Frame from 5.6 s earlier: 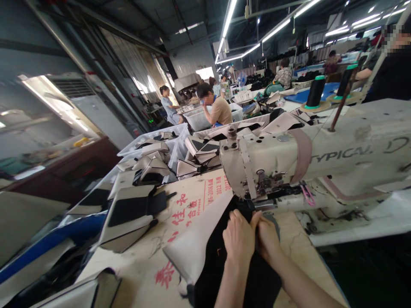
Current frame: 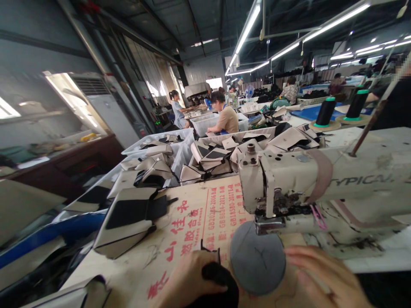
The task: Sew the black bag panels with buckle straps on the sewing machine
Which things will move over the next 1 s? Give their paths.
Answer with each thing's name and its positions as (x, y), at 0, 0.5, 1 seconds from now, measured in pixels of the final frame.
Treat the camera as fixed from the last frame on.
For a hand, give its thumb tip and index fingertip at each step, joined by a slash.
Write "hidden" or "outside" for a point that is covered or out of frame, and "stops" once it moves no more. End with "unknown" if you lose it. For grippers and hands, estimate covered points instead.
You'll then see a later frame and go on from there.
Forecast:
black and beige bag panel: (215, 284) (211, 291) outside
left hand: (221, 291)/(213, 279) (219, 284)/(211, 276) outside/(202, 301)
right hand: (303, 270)/(294, 257) (251, 247)/(255, 224) (262, 287)/(251, 266)

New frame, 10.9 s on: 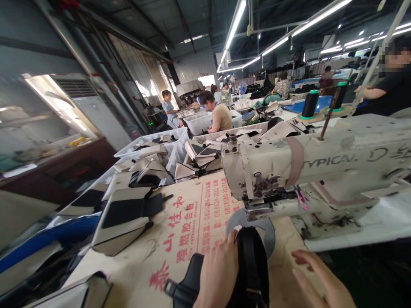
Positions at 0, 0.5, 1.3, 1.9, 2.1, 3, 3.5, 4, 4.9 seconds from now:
black bag panel with gold buckle strap: (239, 272) (245, 270) (241, 278) (240, 277) (240, 277) (241, 273) (241, 277) (243, 275) (221, 260)
left hand: (235, 243)/(238, 232) (240, 219)/(242, 212) (227, 257)/(238, 238) (240, 239)/(252, 234) (250, 245)/(252, 240) (246, 227)/(244, 240) (241, 238)/(248, 235) (242, 235)/(248, 233) (239, 215)/(228, 219)
right hand: (288, 275)/(285, 248) (265, 248)/(256, 233) (262, 244)/(251, 231) (259, 242)/(249, 237) (259, 244)/(253, 243) (254, 236)/(249, 237) (254, 233)/(249, 234) (252, 229)/(251, 236) (247, 221)/(239, 231)

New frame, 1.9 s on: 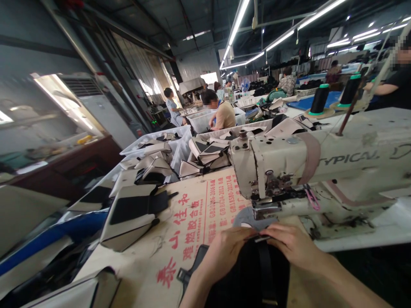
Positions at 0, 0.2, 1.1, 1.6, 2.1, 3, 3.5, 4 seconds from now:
black bag panel with gold buckle strap: (250, 275) (250, 276) (251, 272) (251, 276) (253, 274) (229, 258) (230, 228) hidden
left hand: (249, 238)/(262, 232) (260, 243)/(262, 238) (254, 225)/(253, 238) (251, 236)/(257, 233) (251, 233)/(257, 231) (247, 212)/(236, 217) unknown
right hand: (269, 241)/(258, 235) (268, 242)/(262, 241) (263, 235)/(258, 235) (263, 231)/(259, 232) (261, 227)/(260, 234) (255, 219)/(247, 229) (256, 208)/(248, 213) unknown

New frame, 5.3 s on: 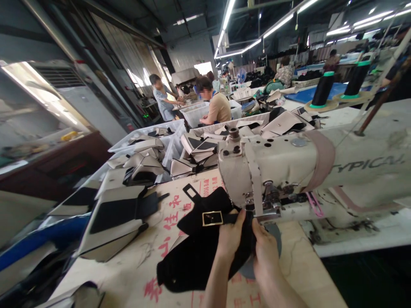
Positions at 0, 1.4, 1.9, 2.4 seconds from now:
black bag panel with gold buckle strap: (204, 244) (201, 239) (204, 234) (204, 238)
right hand: (253, 221)/(246, 219) (257, 227)/(251, 233) unknown

